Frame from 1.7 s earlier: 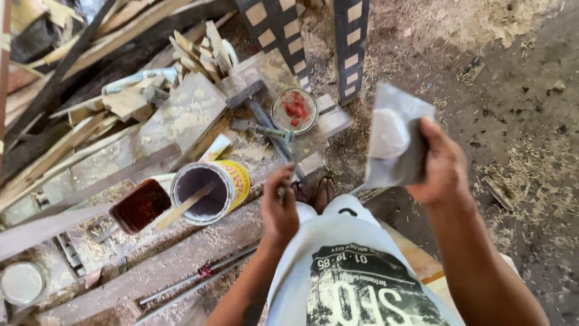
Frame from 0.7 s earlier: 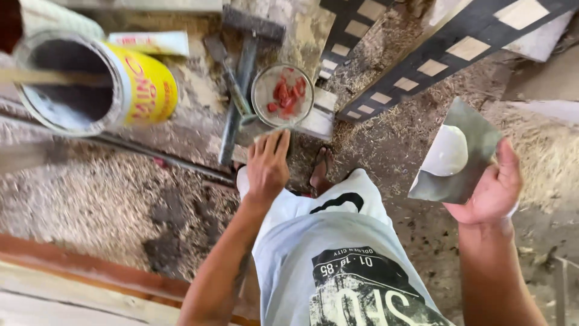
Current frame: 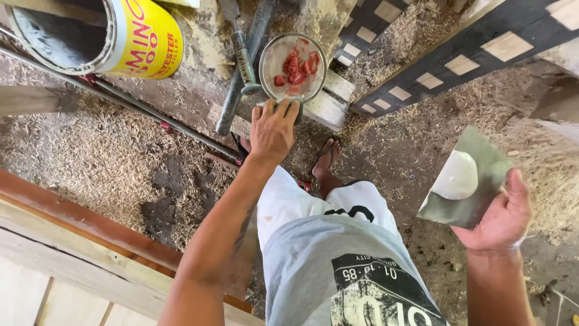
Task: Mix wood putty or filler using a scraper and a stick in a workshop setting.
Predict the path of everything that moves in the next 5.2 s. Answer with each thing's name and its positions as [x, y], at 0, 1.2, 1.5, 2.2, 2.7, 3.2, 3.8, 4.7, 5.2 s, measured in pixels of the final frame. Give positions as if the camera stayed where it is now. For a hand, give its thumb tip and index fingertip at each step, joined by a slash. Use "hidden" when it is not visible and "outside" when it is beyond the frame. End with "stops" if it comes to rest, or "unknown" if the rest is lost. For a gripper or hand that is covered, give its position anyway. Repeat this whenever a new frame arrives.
flat metal scraper blade: [466, 179] [465, 185] [466, 186] [464, 189] [461, 187] [457, 190] [434, 184] [362, 243] [366, 279]
dark metal scraper blade: [280, 109] [289, 105] [292, 105] [293, 93] [289, 107] [292, 96] [285, 162] [324, 324] outside
left hand: [290, 122]/[295, 101] [294, 112]/[301, 92] [296, 116]/[304, 97] [295, 108]/[303, 87] [294, 117]/[301, 99] [294, 106]/[299, 88] [275, 171]/[283, 152] outside/[320, 310] outside
right hand: [520, 174]/[490, 171] [515, 178]/[489, 177] [516, 178]/[492, 173] [513, 179]/[483, 174] [510, 178]/[480, 174] [506, 180]/[471, 167] [482, 167]/[444, 160] [388, 225]/[350, 214] [391, 265]/[359, 265]

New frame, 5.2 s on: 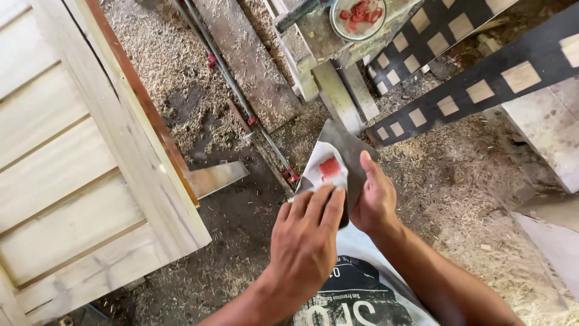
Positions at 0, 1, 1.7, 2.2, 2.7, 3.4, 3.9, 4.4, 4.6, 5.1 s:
flat metal scraper blade: [339, 165] [391, 143] [393, 156] [400, 152] [409, 158] [402, 171] [381, 152] [393, 164] [397, 151] [401, 146]
dark metal scraper blade: [321, 201] [394, 176] [412, 195] [400, 182] [335, 185] [350, 167] [376, 180] [371, 160] [403, 177] [340, 198]
left hand: [330, 218]/[337, 188] [410, 200]/[413, 163] [411, 209]/[419, 173] [422, 216]/[433, 197] [334, 212]/[340, 196] [341, 173]/[338, 149] [364, 184]/[363, 160] [356, 182]/[355, 159] [412, 211]/[419, 199] [350, 218]/[348, 208]
right hand: [369, 154]/[340, 148] [418, 125]/[389, 128] [414, 124]/[394, 131] [411, 118]/[381, 138] [418, 111]/[392, 131] [387, 127]/[377, 146] [373, 122]/[367, 137] [387, 125]/[369, 146] [394, 123]/[375, 150] [423, 104]/[393, 120]

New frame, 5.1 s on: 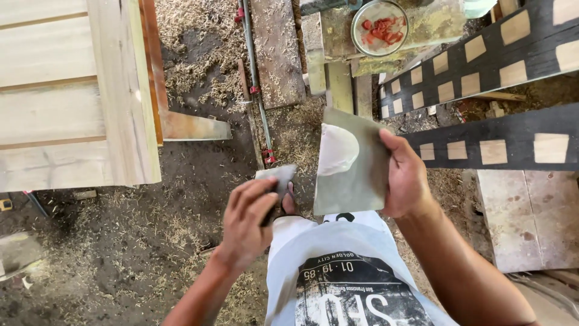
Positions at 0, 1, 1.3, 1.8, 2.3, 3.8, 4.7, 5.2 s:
flat metal scraper blade: [351, 163] [329, 166] [331, 170] [337, 173] [340, 176] [330, 170] [341, 178] [339, 187]
dark metal scraper blade: [274, 186] [319, 196] [315, 195] [316, 191] [316, 187] [323, 207] [328, 214] [303, 206]
left hand: [276, 206]/[275, 196] [328, 220]/[331, 185] [328, 219]/[327, 184] [327, 215]/[326, 179] [326, 212]/[321, 175] [334, 237]/[339, 201] [321, 240]/[333, 216] [311, 232]/[316, 232]
right hand: [385, 133]/[355, 138] [372, 159]/[343, 145] [371, 163]/[339, 145] [376, 165]/[345, 146] [375, 170]/[346, 151] [368, 156]/[336, 144] [366, 137]/[329, 151] [359, 137]/[322, 151]

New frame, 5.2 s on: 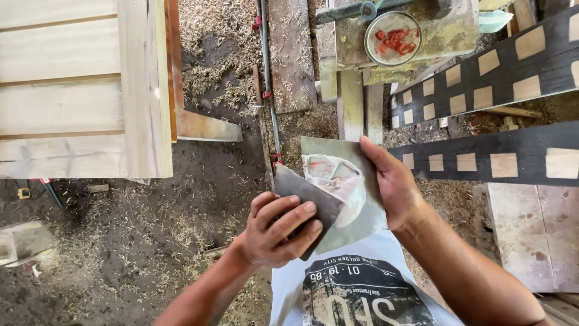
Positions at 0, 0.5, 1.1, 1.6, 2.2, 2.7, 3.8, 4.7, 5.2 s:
flat metal scraper blade: [344, 188] [358, 190] [355, 197] [349, 202] [333, 166] [352, 194] [353, 187] [337, 213] [350, 222]
dark metal scraper blade: [308, 204] [256, 167] [263, 159] [277, 169] [316, 196] [288, 178] [253, 179] [290, 160] [293, 165]
left hand: [314, 230]/[319, 229] [242, 165]/[243, 148] [248, 153]/[253, 135] [265, 162]/[270, 147] [304, 190]/[312, 173] [274, 182]/[278, 157] [246, 191]/[244, 179] [280, 154]/[290, 137] [284, 159]/[295, 149]
right hand: [366, 141]/[329, 153] [382, 134]/[352, 150] [370, 145]/[347, 159] [355, 150]/[336, 168] [336, 135]/[328, 152] [346, 147]/[325, 164] [381, 135]/[359, 152] [338, 166]/[311, 184] [352, 162]/[340, 187]

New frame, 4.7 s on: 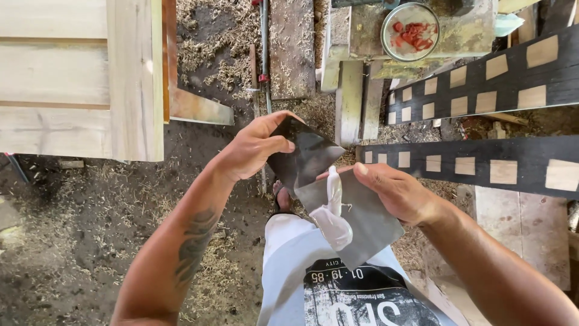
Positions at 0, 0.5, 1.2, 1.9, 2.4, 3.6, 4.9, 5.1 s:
flat metal scraper blade: [351, 215] [356, 221] [365, 232] [353, 223] [348, 206] [334, 194] [334, 162] [339, 169]
dark metal scraper blade: [301, 154] [305, 160] [298, 174] [276, 184] [275, 182] [277, 173] [322, 191] [320, 194]
left hand: [291, 147]/[304, 129] [296, 153]/[309, 143] [288, 166]/[303, 159] [265, 176]/[279, 162] [262, 178]/[269, 165] [265, 167]/[267, 154] [318, 222]/[321, 212] [319, 222]/[323, 220]
right hand: [357, 165]/[323, 181] [364, 160]/[346, 184] [373, 166]/[352, 193] [359, 180]/[326, 182] [363, 157]/[328, 164] [352, 173]/[328, 168] [358, 148]/[336, 157] [363, 149]/[339, 157]

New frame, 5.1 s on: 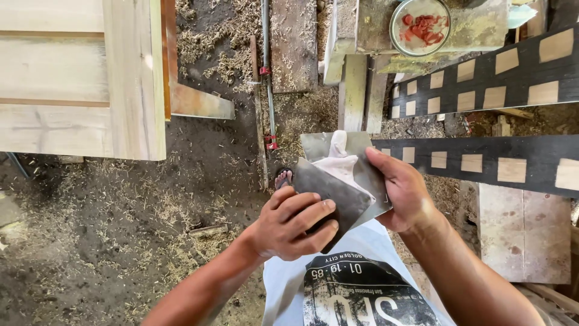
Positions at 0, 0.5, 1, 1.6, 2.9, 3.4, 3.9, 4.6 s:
flat metal scraper blade: [348, 170] [355, 181] [355, 222] [350, 211] [348, 216] [339, 193] [335, 152] [330, 153]
dark metal scraper blade: [330, 199] [264, 169] [313, 163] [302, 179] [313, 174] [306, 176] [321, 194] [339, 206]
left hand: [330, 227]/[334, 226] [251, 187]/[252, 179] [300, 160]/[311, 145] [289, 186]/[307, 170] [299, 173]/[317, 159] [294, 171]/[300, 157] [312, 189]/[321, 170] [330, 237]/[337, 230]
right hand: [373, 149]/[347, 158] [386, 149]/[358, 153] [384, 197]/[368, 189] [363, 181]/[345, 186] [358, 171]/[348, 203] [338, 155]/[328, 163] [347, 130]/[340, 135] [359, 146]/[336, 158]

